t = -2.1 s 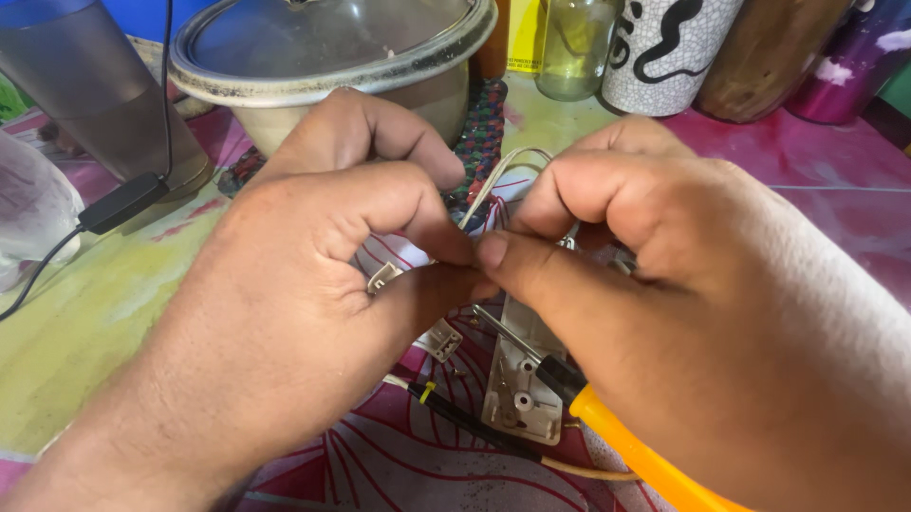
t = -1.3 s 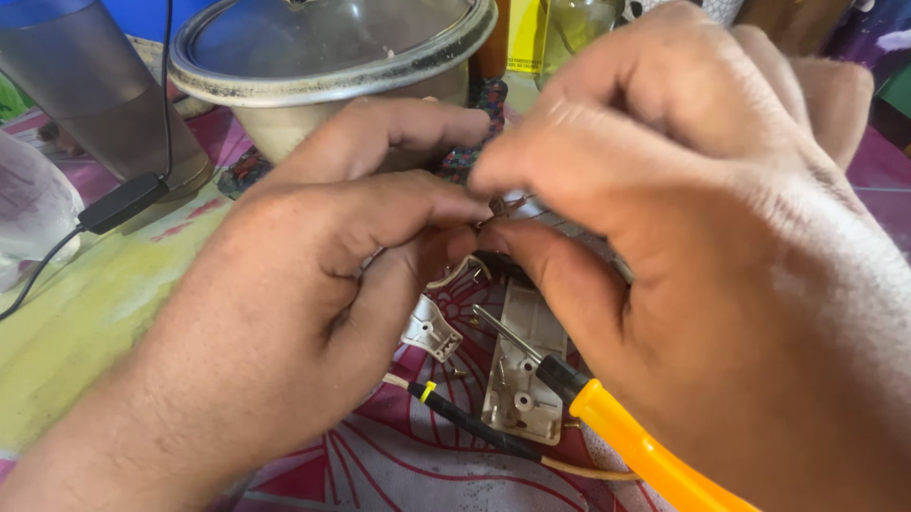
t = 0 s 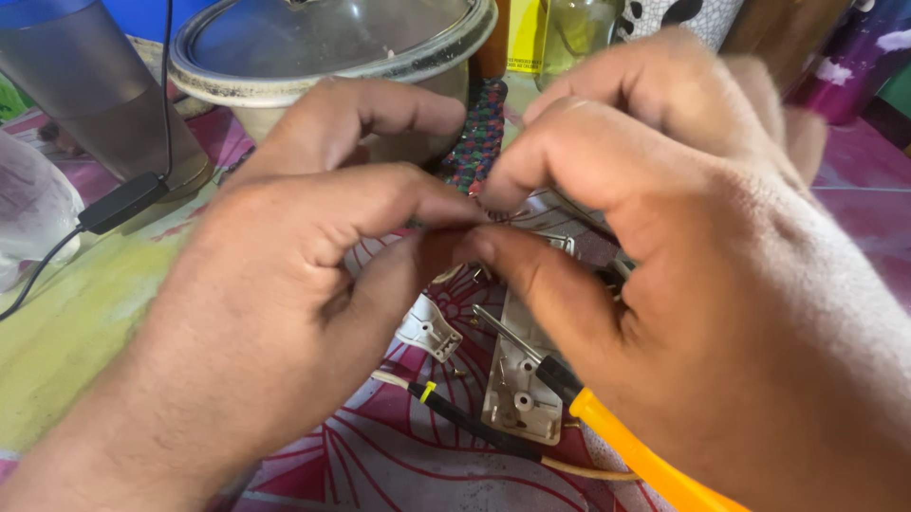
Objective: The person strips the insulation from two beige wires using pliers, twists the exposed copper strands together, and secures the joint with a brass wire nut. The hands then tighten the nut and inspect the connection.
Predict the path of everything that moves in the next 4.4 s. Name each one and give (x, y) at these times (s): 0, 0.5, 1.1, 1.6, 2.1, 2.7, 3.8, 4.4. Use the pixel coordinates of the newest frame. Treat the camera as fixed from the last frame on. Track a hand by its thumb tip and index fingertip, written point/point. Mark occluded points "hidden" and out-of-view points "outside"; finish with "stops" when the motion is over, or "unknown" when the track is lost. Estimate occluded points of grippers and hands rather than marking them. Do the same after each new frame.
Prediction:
beige two-wire cord with stripped ends: (488, 218) (456, 278) (479, 212) (503, 218) (492, 195) (490, 192) (480, 213) (461, 267)
left hand: (418, 238)/(461, 209) (443, 249)/(471, 201) (483, 278)/(455, 231) (432, 253)/(461, 214) (425, 252)/(472, 217) (476, 281)/(450, 229) (408, 267)/(455, 236) (418, 250)/(462, 228)
right hand: (507, 256)/(521, 199) (490, 206)/(550, 212) (512, 229)/(546, 275) (490, 252)/(523, 219) (514, 231)/(542, 227) (504, 219)/(566, 255) (485, 267)/(506, 232) (480, 227)/(559, 269)

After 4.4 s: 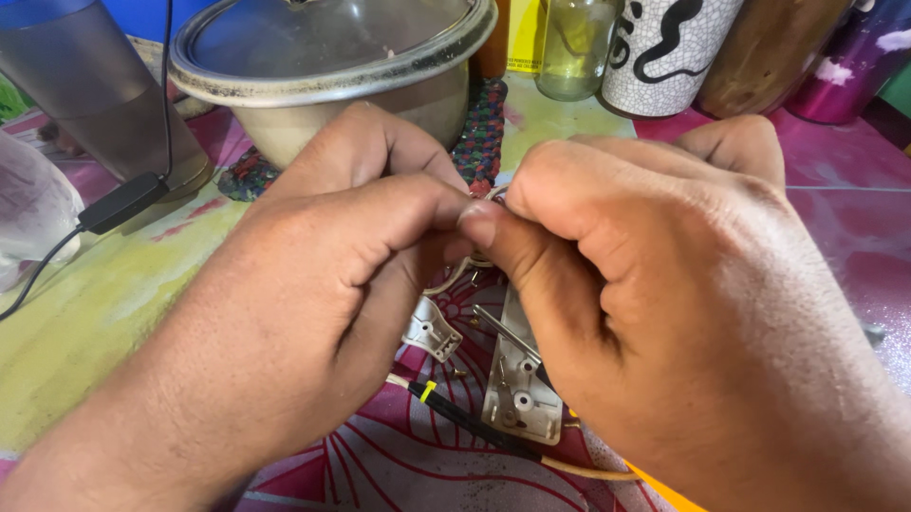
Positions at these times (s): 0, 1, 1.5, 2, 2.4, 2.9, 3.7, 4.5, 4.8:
beige two-wire cord with stripped ends: (463, 267) (468, 218) (480, 251) (485, 209) (463, 283) (488, 258) (480, 235) (479, 231) (479, 225)
left hand: (420, 250)/(464, 228) (466, 303)/(436, 261) (413, 276)/(433, 243) (409, 267)/(455, 242) (410, 261)/(471, 220) (450, 289)/(453, 243) (412, 276)/(430, 253) (439, 244)/(443, 233) (436, 262)/(473, 241)
right hand: (482, 227)/(561, 270) (507, 226)/(571, 301) (495, 213)/(542, 215) (481, 254)/(520, 237) (473, 210)/(550, 239) (483, 206)/(554, 241) (572, 121)/(579, 186) (510, 259)/(510, 241) (519, 245)/(539, 244)

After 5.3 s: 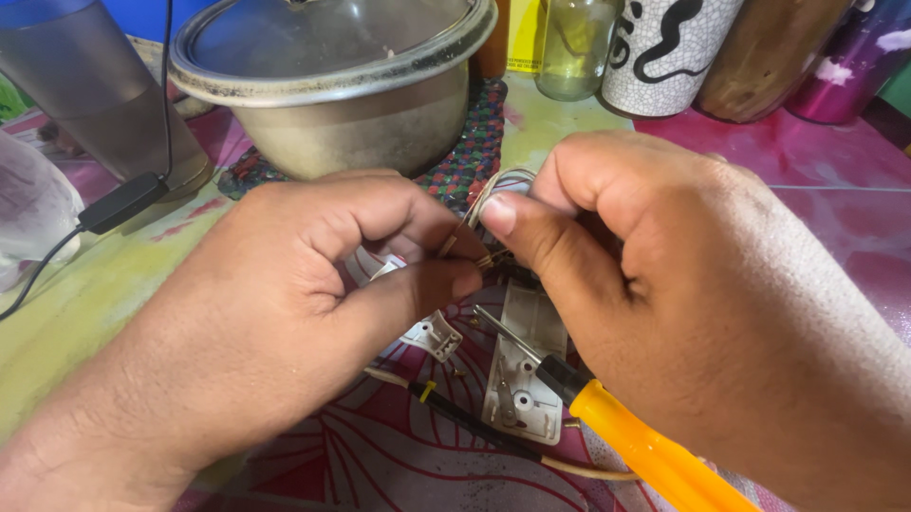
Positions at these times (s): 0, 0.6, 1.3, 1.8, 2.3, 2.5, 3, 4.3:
beige two-wire cord with stripped ends: (467, 228) (464, 223) (468, 210) (451, 191) (454, 193) (450, 208) (459, 200) (454, 213)
left hand: (446, 283)/(459, 267) (461, 274)/(458, 260) (460, 237)/(460, 232) (431, 188)/(424, 172) (448, 216)/(439, 196) (437, 223)/(437, 213) (454, 224)/(448, 239) (443, 249)/(434, 254)
right hand: (503, 213)/(565, 251) (529, 210)/(590, 272) (523, 208)/(565, 235) (521, 193)/(552, 217) (502, 210)/(514, 207) (519, 244)/(528, 249) (516, 244)/(526, 232) (533, 264)/(545, 278)

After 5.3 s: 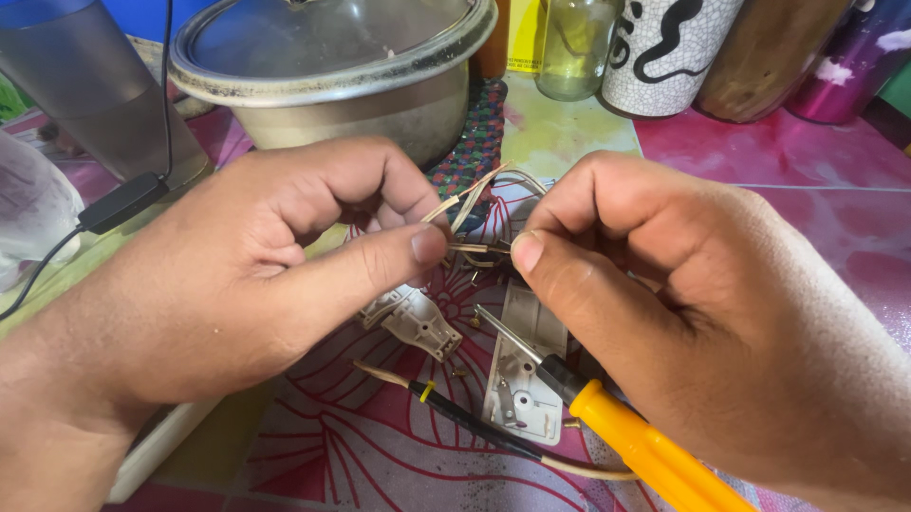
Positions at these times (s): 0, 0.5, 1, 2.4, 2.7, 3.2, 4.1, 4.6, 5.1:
beige two-wire cord with stripped ends: (455, 222) (441, 217) (447, 218) (439, 200) (441, 208) (445, 217) (441, 207) (435, 204) (433, 204)
yellow-handled screwdriver: (633, 438) (633, 438) (518, 311) (641, 392) stops
small brass screw: (474, 320) (474, 320) (474, 320) hidden hidden (471, 240) (455, 316) (446, 355) (468, 376)
left hand: (429, 255)/(428, 260) (404, 216)/(408, 226) (411, 219)/(414, 222) (409, 215)/(436, 209) (409, 224)/(435, 219) (414, 242)/(436, 219) (409, 232)/(431, 210) (417, 227)/(427, 206) (416, 228)/(422, 206)
right hand: (535, 259)/(541, 280) (511, 284)/(541, 274) (551, 363)/(586, 342) (502, 254)/(507, 243) (507, 241)/(495, 238) (496, 270)/(476, 238) (502, 284)/(497, 256) (465, 348)/(455, 329) (535, 326)/(572, 274)

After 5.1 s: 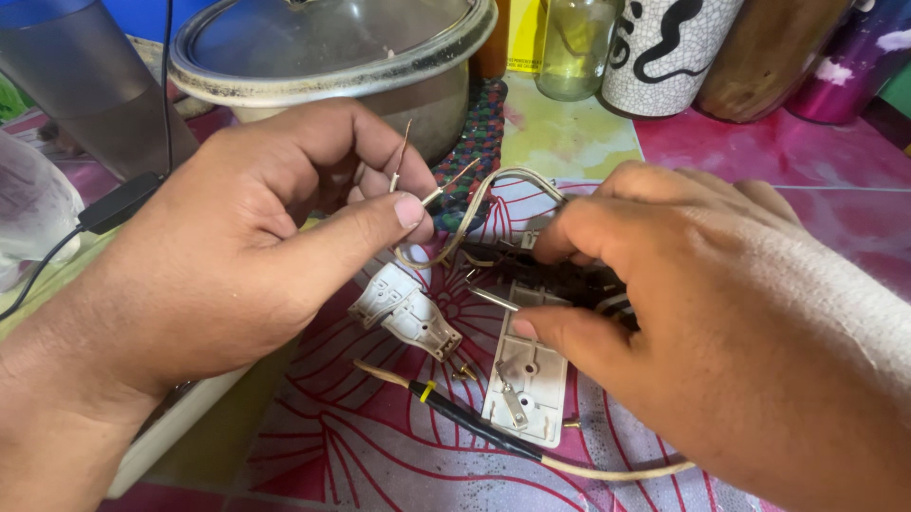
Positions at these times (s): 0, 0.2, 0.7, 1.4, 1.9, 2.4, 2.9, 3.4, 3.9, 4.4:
beige two-wire cord with stripped ends: (433, 201) (432, 200) (432, 199) (428, 224) (426, 214) (429, 223) (440, 240) (438, 235) (432, 231) (414, 227)
black long-nose pliers: (576, 280) (577, 280) (577, 275) (542, 228) (573, 212) (579, 209) (579, 213) (583, 206) (583, 192) (577, 217)
left hand: (416, 223)/(421, 202) (415, 223)/(419, 201) (415, 223)/(422, 203) (373, 165)/(383, 147) (365, 148)/(375, 131) (381, 160)/(390, 145) (395, 199)/(411, 187) (394, 197)/(402, 184) (378, 182)/(397, 166) (356, 174)/(379, 175)
right hand: (534, 322)/(571, 271) (527, 335)/(559, 255) (538, 294)/(568, 248) (576, 259)/(596, 246) (604, 234)/(627, 220) (611, 236)/(640, 229) (614, 236)/(638, 237) (621, 228)/(628, 219) (626, 203)/(624, 205) (615, 228)/(624, 239)

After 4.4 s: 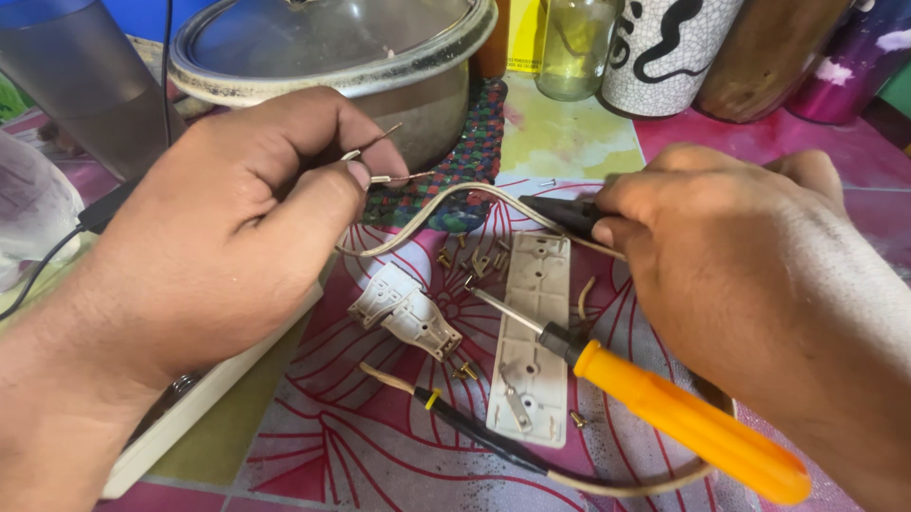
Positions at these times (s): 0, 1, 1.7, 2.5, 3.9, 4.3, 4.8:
beige two-wire cord with stripped ends: (413, 228) (415, 227) (416, 228) (439, 240) (440, 245) (434, 250) (431, 195)
black long-nose pliers: (576, 216) (538, 199) (552, 216) (552, 216) (552, 216) (552, 216) hidden
brass plug prong with terminal screw: (480, 263) (480, 263) (480, 263) (480, 263) (457, 254) (474, 217) (456, 176)
left hand: (355, 174)/(377, 175) (367, 182)/(384, 177) (366, 179)/(382, 175) (401, 201)/(424, 170) (403, 204)/(408, 157) (404, 197)/(405, 157) (410, 217)/(413, 166)
right hand: (615, 227)/(624, 239) (568, 223)/(556, 217) (561, 167)/(549, 165) (554, 259)/(554, 254) (481, 268)/(464, 244) (496, 217)/(493, 209) (484, 175)/(454, 174)

